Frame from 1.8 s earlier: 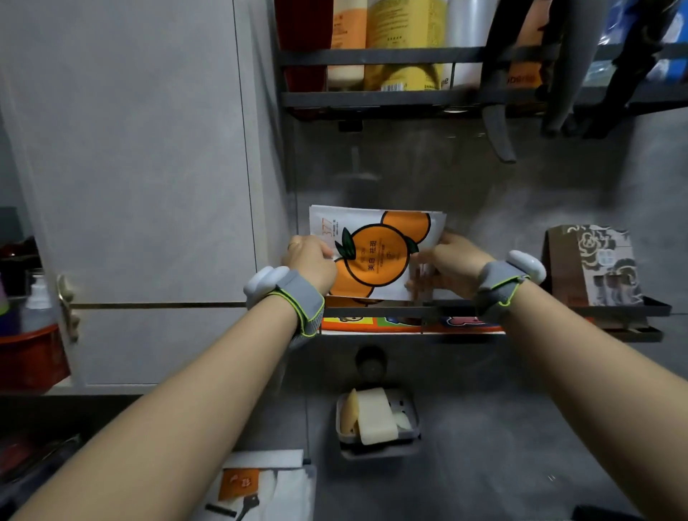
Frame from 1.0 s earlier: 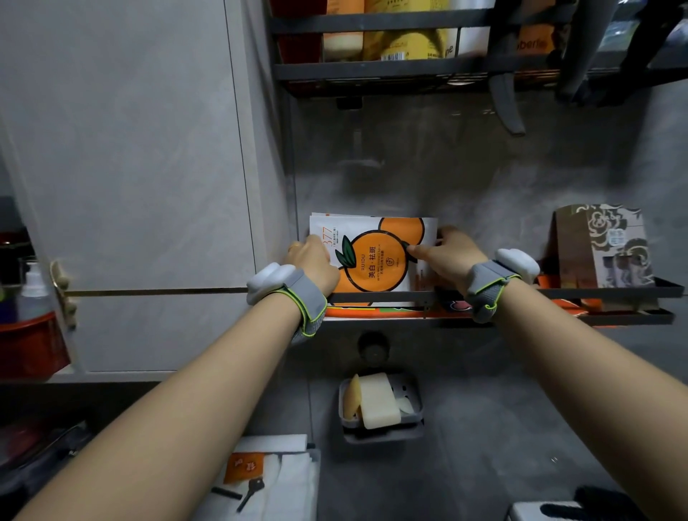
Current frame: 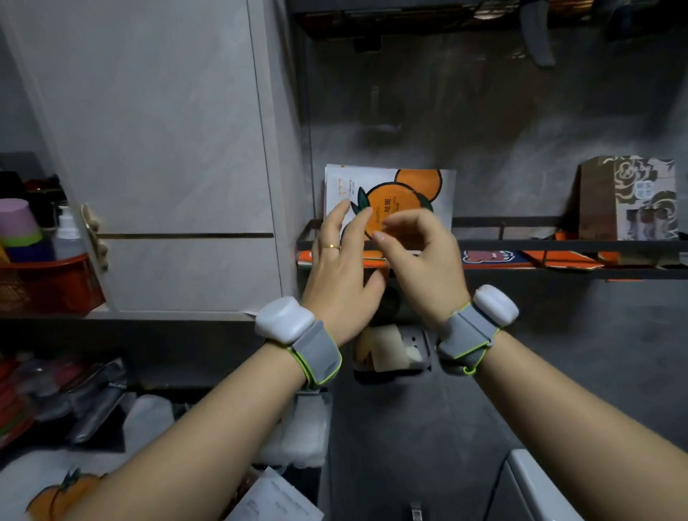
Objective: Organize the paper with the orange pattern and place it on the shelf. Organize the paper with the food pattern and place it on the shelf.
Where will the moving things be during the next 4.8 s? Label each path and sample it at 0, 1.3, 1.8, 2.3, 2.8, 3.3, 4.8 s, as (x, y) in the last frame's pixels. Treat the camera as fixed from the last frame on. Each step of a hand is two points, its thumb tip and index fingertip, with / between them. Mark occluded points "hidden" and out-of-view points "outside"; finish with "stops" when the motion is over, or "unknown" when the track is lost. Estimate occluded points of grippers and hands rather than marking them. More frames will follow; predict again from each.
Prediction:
left hand: (375, 268)/(369, 206) outside/(217, 494) outside/(212, 510) outside/(250, 489) outside/(258, 475) outside outside
right hand: (377, 231)/(383, 220) outside outside/(291, 497) (273, 514)/(269, 492) (261, 515)/(250, 516) (272, 515)/(292, 485) outside/(285, 504)

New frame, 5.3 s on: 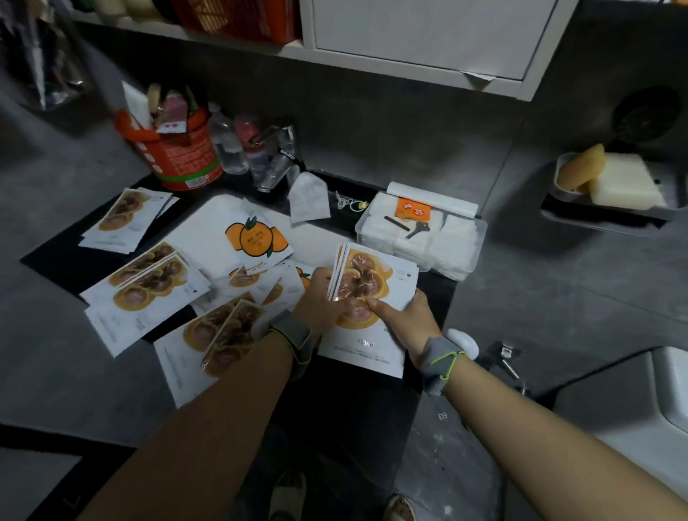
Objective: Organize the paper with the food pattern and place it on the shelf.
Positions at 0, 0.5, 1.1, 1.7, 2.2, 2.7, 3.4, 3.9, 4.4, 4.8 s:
stack of food-pattern packets: (368, 308) (332, 339) (270, 362) (247, 342) (215, 333) (173, 324) (154, 296) (152, 293) (142, 289) (118, 234)
left hand: (368, 304)/(341, 282) (301, 305)/(299, 319) (236, 346)/(203, 315) (209, 310)/(218, 303) (198, 307)/(204, 290) (160, 303)/(150, 287) (149, 272)/(149, 276) (158, 272)/(136, 252) (146, 265)/(134, 257) (117, 225)/(102, 198)
right hand: (362, 300)/(388, 290) (338, 329)/(335, 313) (273, 351)/(285, 341) (255, 337)/(266, 332) (220, 333)/(243, 320) (180, 322)/(194, 315) (157, 310)/(166, 307) (160, 300)/(167, 307) (132, 275)/(169, 289) (115, 235)/(143, 223)

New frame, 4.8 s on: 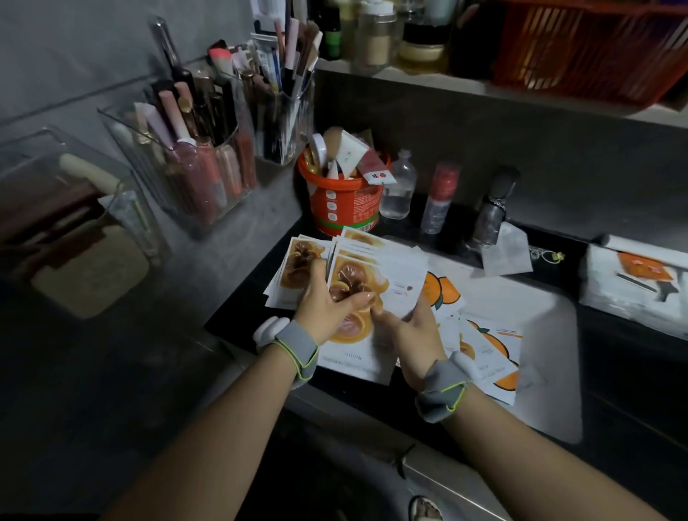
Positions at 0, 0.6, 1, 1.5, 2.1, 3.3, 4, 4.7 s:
stack of food-pattern packets: (365, 306) (312, 313) (314, 305) (316, 285) (330, 287) (590, 336) outside outside
left hand: (369, 297)/(340, 264) (317, 305)/(283, 277) (319, 316)/(279, 284) (315, 261)/(286, 269) (333, 269)/(304, 266) (581, 319)/(561, 313) outside (646, 375)/(640, 342)
right hand: (370, 309)/(385, 291) (320, 310)/(336, 288) (315, 311)/(334, 288) (322, 262)/(336, 287) (336, 266)/(354, 287) (687, 345)/(675, 330) outside outside

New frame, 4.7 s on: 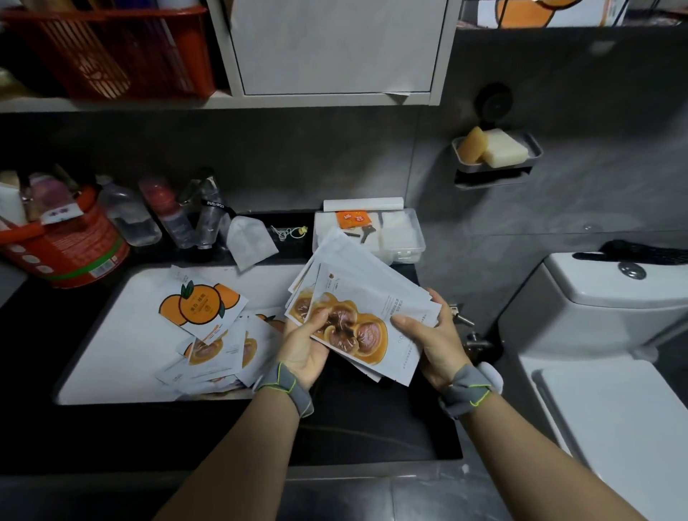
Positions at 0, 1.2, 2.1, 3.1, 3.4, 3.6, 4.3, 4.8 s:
stack of food-pattern packets: (363, 312) (369, 337) (370, 318) (427, 259) (515, 213) (593, 164) outside outside
left hand: (331, 312)/(324, 286) (356, 356)/(323, 311) (345, 336)/(328, 300) (380, 251)/(365, 221) (450, 212)/(467, 201) (525, 163)/(561, 152) outside outside
right hand: (387, 322)/(416, 290) (391, 356)/(402, 310) (385, 341)/(400, 298) (444, 280)/(469, 252) (544, 230)/(553, 209) (645, 170)/(651, 148) outside outside

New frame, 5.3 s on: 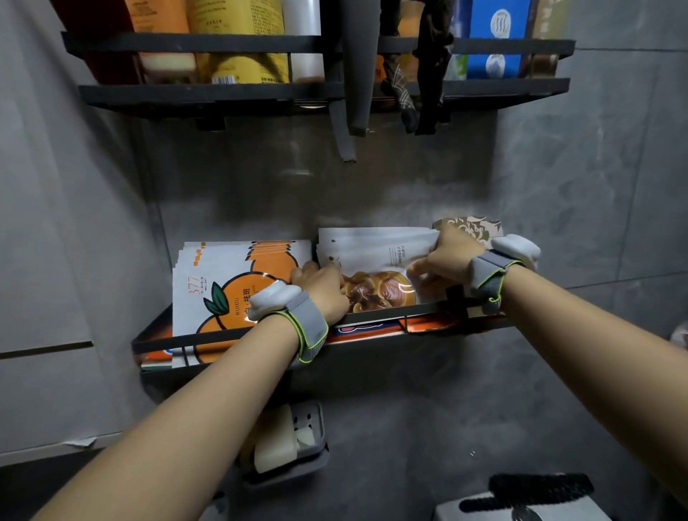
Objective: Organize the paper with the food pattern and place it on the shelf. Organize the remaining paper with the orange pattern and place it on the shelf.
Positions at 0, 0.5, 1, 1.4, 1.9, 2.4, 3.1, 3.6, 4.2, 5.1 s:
left hand: (336, 292)/(334, 281) (334, 293)/(325, 269) (332, 289)/(327, 263) (330, 287)/(326, 255) (318, 315)/(305, 273) (143, 435)/(145, 370) outside outside outside outside
right hand: (408, 277)/(423, 252) (407, 272)/(434, 230) (397, 265)/(422, 232) (404, 272)/(421, 218) (325, 304)/(340, 257) (150, 413)/(168, 361) outside outside outside outside

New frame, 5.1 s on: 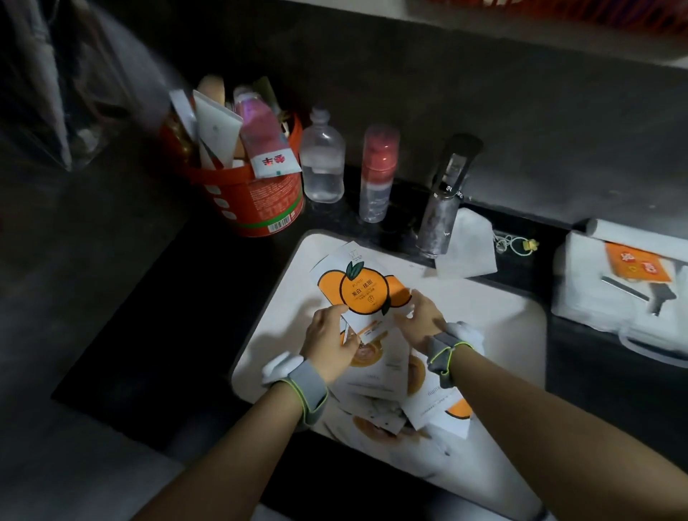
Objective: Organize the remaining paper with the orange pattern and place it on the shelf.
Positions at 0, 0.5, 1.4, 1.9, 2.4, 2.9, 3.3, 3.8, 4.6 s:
orange-pattern packet: (363, 291) (354, 327) (351, 329) (342, 332) (343, 336) (346, 338) (348, 339) (342, 335) (344, 341)
orange-pattern packet: (458, 406) (458, 406) (458, 406) (449, 370) (434, 369) (423, 369) (420, 368) (435, 336) (413, 344)
left hand: (355, 334)/(346, 304) (341, 334)/(332, 307) (340, 323)/(337, 308) (326, 329)/(328, 312) (327, 331)/(330, 315) (329, 334)/(334, 321) (331, 335)/(337, 320) (326, 332)/(329, 317) (343, 328)/(347, 317)
right hand: (397, 315)/(399, 300) (365, 325)/(374, 323) (422, 337)/(408, 328) (457, 351)/(444, 335) (459, 349)/(460, 329) (432, 353)/(462, 339) (446, 356)/(448, 362) (461, 306)/(460, 317) (440, 314)/(428, 317)

